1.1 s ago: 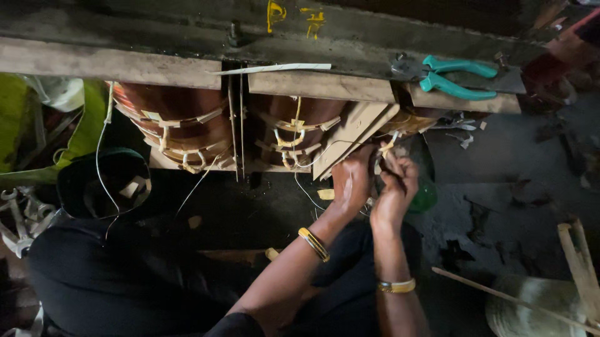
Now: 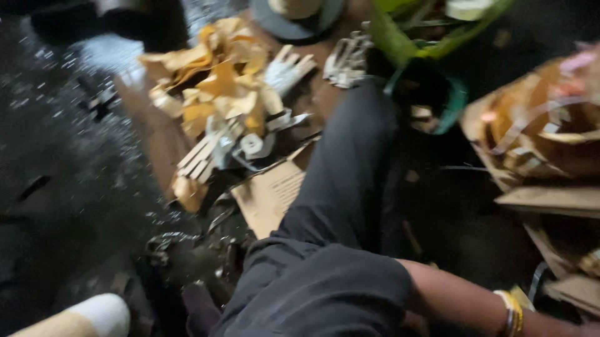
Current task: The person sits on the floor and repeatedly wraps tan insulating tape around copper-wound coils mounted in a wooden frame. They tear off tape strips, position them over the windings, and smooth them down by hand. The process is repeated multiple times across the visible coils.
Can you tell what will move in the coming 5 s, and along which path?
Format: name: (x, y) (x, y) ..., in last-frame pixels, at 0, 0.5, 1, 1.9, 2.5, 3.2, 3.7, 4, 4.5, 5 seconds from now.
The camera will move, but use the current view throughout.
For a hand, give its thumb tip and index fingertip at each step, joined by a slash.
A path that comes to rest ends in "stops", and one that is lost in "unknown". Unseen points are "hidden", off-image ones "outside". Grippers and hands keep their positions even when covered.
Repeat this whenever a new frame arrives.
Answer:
short tan insulating tape strip: hidden hidden (284, 108) (394, 200) (390, 192) (434, 255) outside outside outside outside
long crumpled tan insulating tape: (220, 86) (220, 86) (212, 98) (266, 110) (268, 107) (293, 123) hidden hidden hidden hidden
left hand: outside (286, 83)/(287, 81) (266, 101)/(279, 86) (362, 182)/(369, 175) (361, 166)/(351, 162) (395, 205)/(417, 160) (485, 332)/(490, 328) outside outside outside

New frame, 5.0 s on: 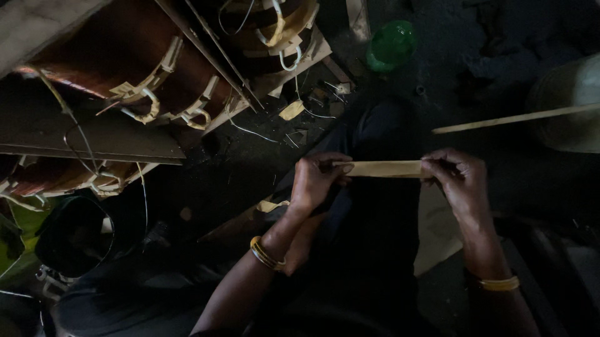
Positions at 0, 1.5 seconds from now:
short tan insulating tape strip: (384, 169) (263, 194)
left hand: (347, 166)/(349, 157) (228, 210)/(247, 206)
right hand: (424, 162)/(422, 159) (385, 59)/(389, 16)

